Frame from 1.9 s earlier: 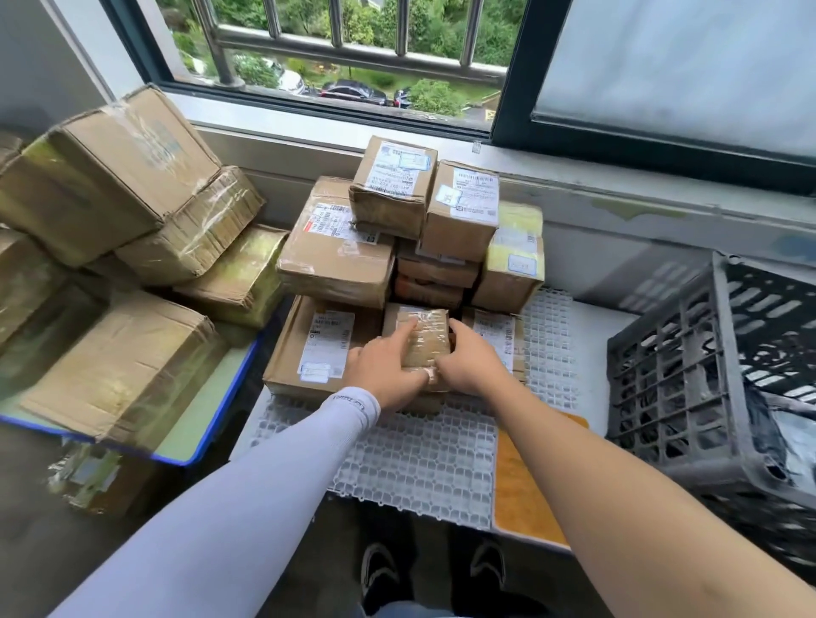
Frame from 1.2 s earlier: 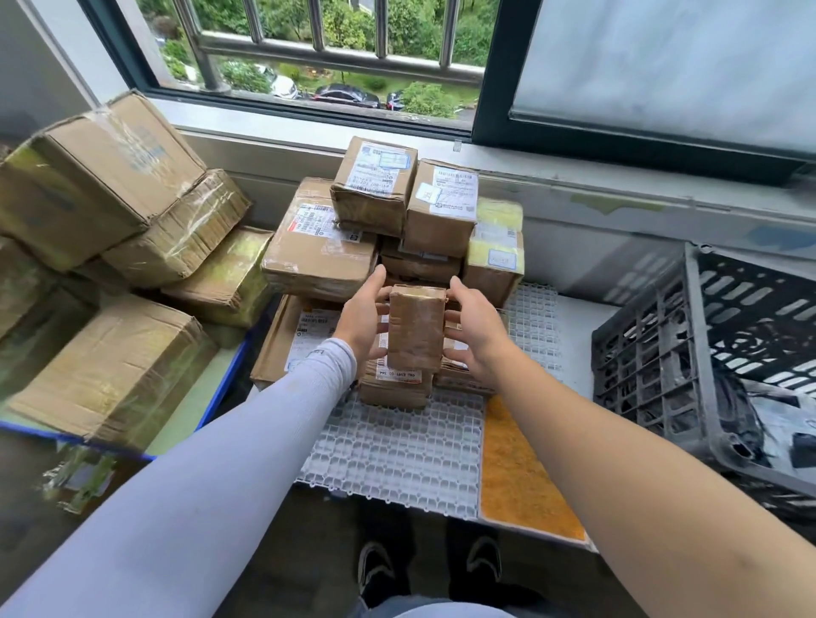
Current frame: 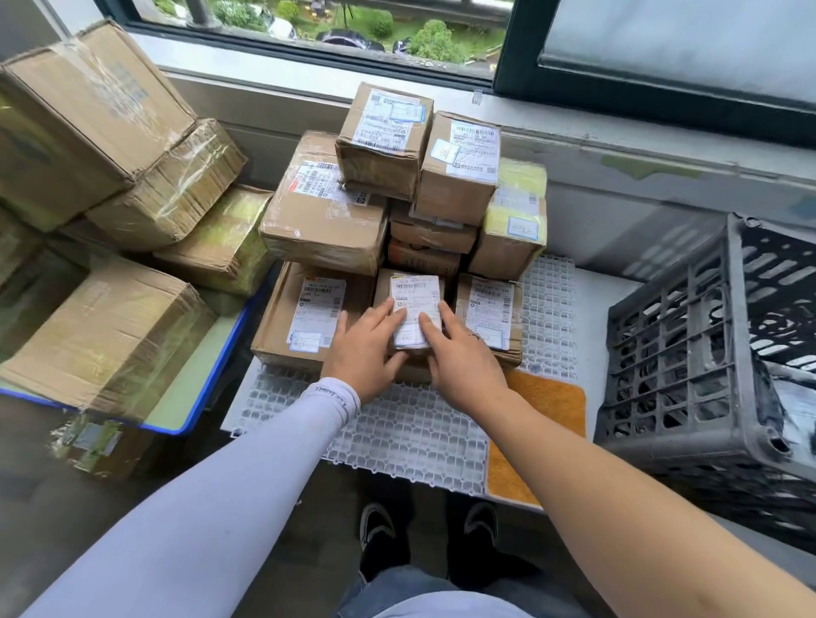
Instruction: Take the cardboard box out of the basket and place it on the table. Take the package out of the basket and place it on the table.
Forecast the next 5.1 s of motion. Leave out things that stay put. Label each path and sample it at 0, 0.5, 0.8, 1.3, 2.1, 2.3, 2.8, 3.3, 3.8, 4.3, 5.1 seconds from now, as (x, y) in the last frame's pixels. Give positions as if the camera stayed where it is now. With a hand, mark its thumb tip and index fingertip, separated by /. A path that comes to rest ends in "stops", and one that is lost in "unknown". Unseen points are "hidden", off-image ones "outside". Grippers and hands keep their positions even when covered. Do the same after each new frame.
small cardboard box with white label: (414, 312) (417, 307) (422, 305) (518, 245) (520, 178) stops
left hand: (406, 354)/(401, 308) (401, 341)/(403, 298) (410, 336)/(410, 294) (503, 283)/(506, 235) (527, 200)/(520, 158) (530, 196)/(522, 158) (556, 194)/(561, 143) (687, 215)/(690, 164) outside outside outside
right hand: (436, 354)/(424, 312) (418, 342)/(430, 292) (426, 338)/(437, 289) (517, 286)/(549, 231) (538, 210)/(554, 163) (532, 204)/(549, 158) (566, 209)/(576, 143) (690, 219)/(720, 151) outside outside outside

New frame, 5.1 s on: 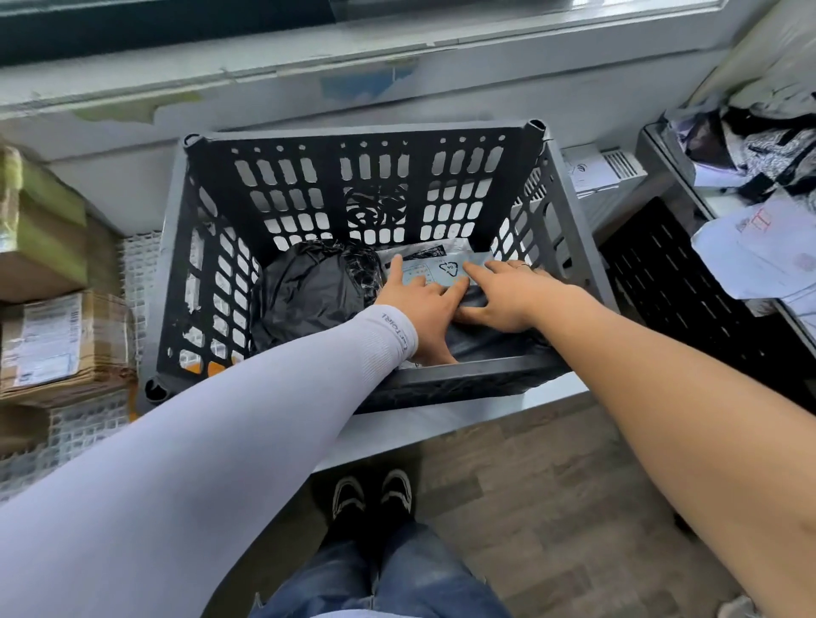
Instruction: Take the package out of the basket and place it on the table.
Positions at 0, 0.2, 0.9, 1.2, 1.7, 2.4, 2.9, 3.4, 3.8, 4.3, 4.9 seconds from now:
gray plastic mailer package: (485, 338) (482, 331) (446, 303) (439, 292) (378, 239) outside outside outside outside outside outside
left hand: (468, 362)/(463, 274) (464, 358)/(460, 272) (438, 345)/(425, 248) (427, 333)/(418, 236) (363, 292)/(350, 165) outside outside outside outside outside outside
right hand: (450, 311)/(466, 258) (450, 298)/(461, 247) (439, 347)/(436, 240) (448, 326)/(432, 231) (396, 277)/(378, 165) (36, 296)/outside outside outside outside outside outside

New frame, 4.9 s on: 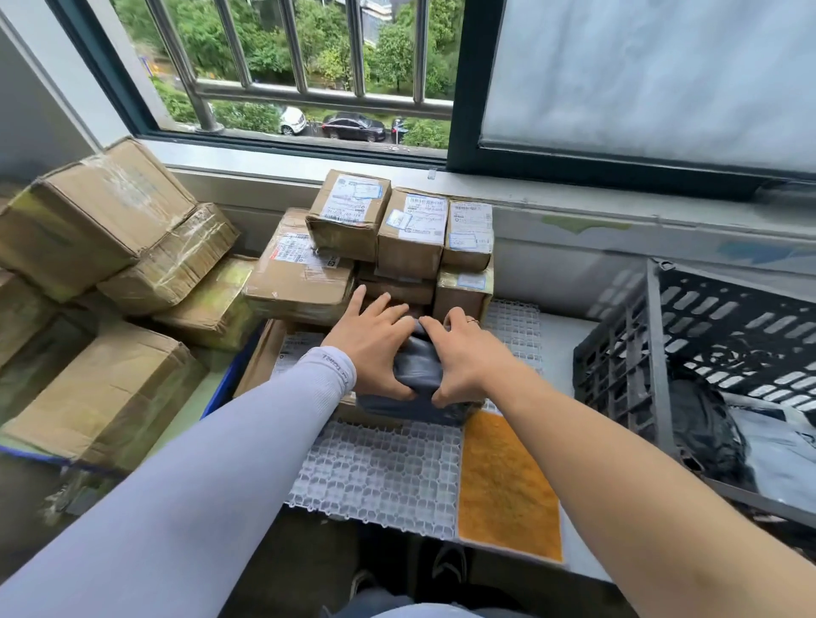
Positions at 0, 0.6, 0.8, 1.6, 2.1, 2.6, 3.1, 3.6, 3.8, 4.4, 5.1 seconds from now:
gray plastic mailer package: (418, 367) (420, 336) (413, 341) (382, 340) (388, 342) (386, 343) (382, 339) (387, 329) (388, 331) (385, 331) (385, 341)
left hand: (414, 395)/(407, 339) (405, 377)/(397, 299) (389, 388)/(399, 329) (388, 411)/(393, 356) (366, 402)/(398, 340) (390, 412)/(387, 343) (380, 403)/(380, 335) (383, 395)/(384, 332) (391, 391)/(381, 342) (389, 392)/(376, 335) (391, 382)/(384, 311)
right hand: (433, 407)/(423, 325) (432, 358)/(419, 309) (430, 388)/(422, 344) (434, 371)/(423, 340) (408, 400)/(415, 329) (397, 414)/(400, 330) (377, 419)/(394, 322) (392, 391)/(396, 317) (395, 394)/(396, 321) (397, 392)/(393, 325) (387, 388)/(394, 310)

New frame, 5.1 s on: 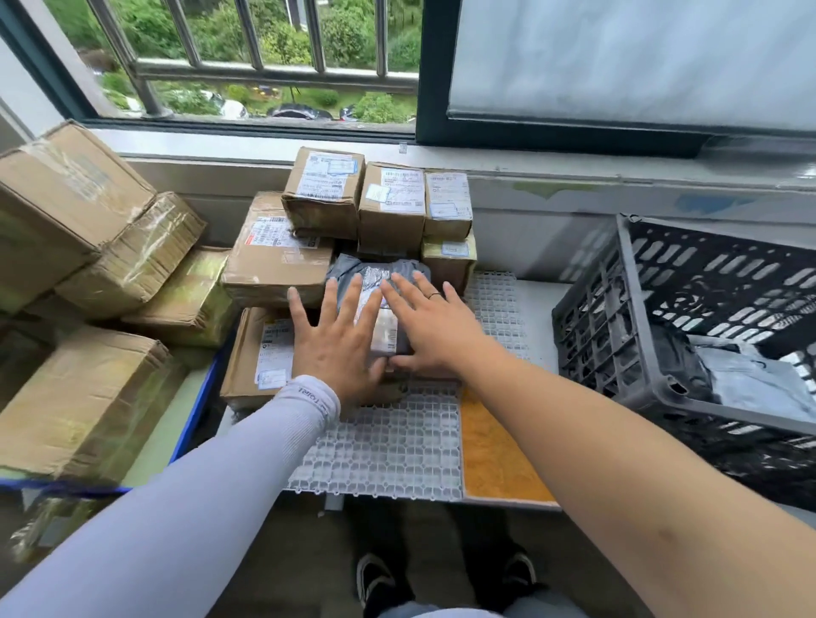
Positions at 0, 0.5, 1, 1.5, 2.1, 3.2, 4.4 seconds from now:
black plastic mailer package: (678, 363) (678, 363) (678, 363) (700, 359) (653, 363) (781, 334) (638, 209)
left hand: (390, 352)/(376, 282) (581, 286)/(567, 211) (747, 321)/(745, 248) (706, 403)/(661, 320) (660, 409)/(638, 344) (770, 413)/(813, 307) (549, 296)/(601, 206)
right hand: (387, 358)/(385, 281) (552, 268)/(562, 199) (715, 298)/(726, 245) (710, 399)/(690, 318) (667, 418)/(649, 344) (809, 334)/(780, 288) (699, 245)/(688, 173)

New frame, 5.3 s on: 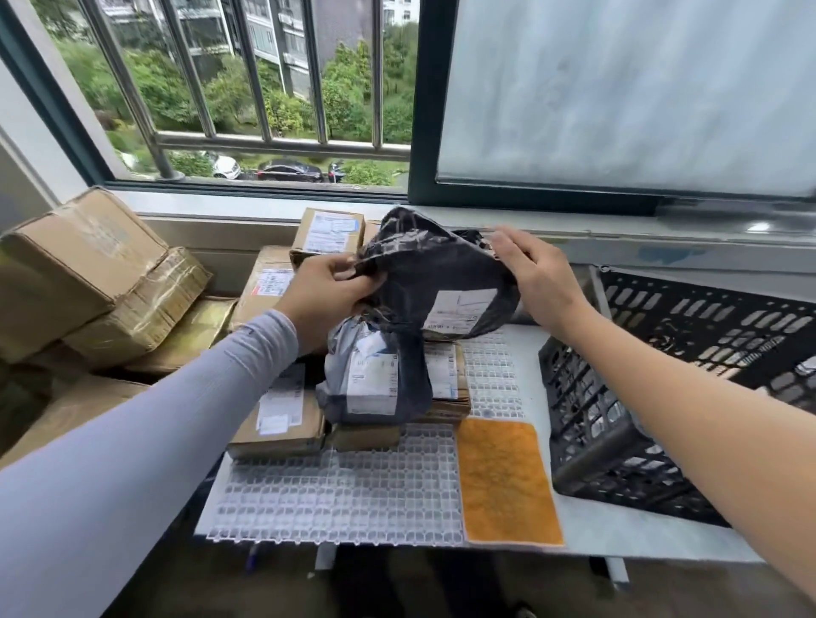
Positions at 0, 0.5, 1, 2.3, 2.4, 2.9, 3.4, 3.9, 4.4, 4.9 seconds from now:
black plastic mailer package: (437, 276) (415, 308) (435, 337) (404, 287) (404, 281) (436, 276) (445, 338) (449, 327) (378, 337) (367, 346)
left hand: (385, 278)/(386, 275) (340, 286)/(343, 290) (347, 299)/(352, 305) (326, 307)/(333, 296) (326, 303)/(336, 292) (362, 324)/(374, 324) (375, 309)/(368, 299) (396, 332)/(379, 316) (323, 344)/(309, 330) (332, 353)/(300, 306)
right hand: (493, 236)/(489, 231) (509, 252)/(479, 263) (482, 318)/(479, 285) (492, 278)/(512, 271) (489, 291)/(497, 297) (476, 299)/(494, 277) (493, 312)/(484, 273) (486, 297)/(501, 259) (406, 309)/(415, 269) (387, 331)/(399, 291)

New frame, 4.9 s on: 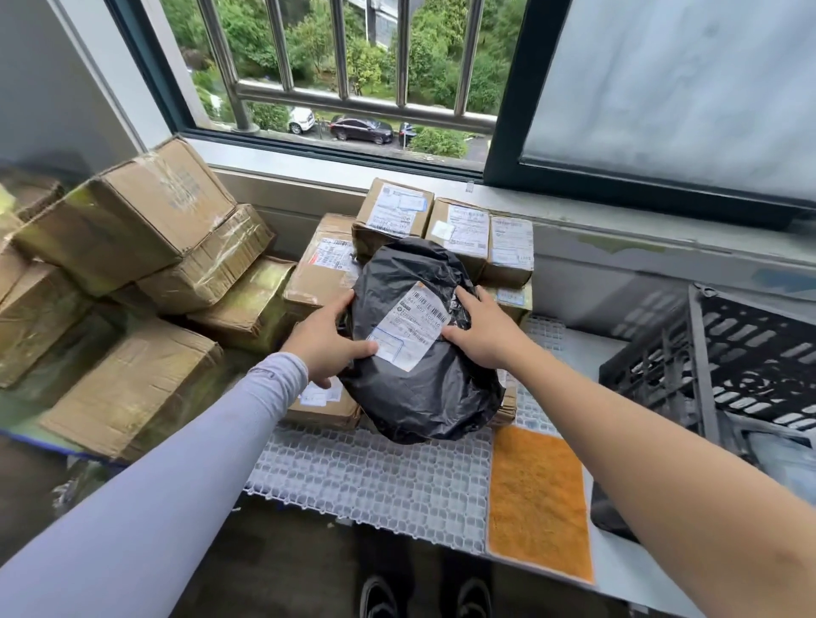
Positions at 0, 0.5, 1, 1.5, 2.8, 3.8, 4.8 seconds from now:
black plastic mailer package: (417, 339) (417, 341) (417, 342) (444, 337) (508, 547) (441, 492) (418, 479)
left hand: (380, 344)/(354, 287) (372, 351)/(357, 298) (374, 355)/(357, 302) (395, 346)/(384, 290) (456, 546)/(436, 524) (381, 514)/(334, 482) (401, 529)/(405, 473)
right hand: (441, 327)/(459, 284) (440, 325)/(453, 282) (439, 326)/(451, 286) (472, 323)/(486, 278) (522, 519)/(503, 465) (448, 567)/(445, 477) (426, 538)/(417, 463)

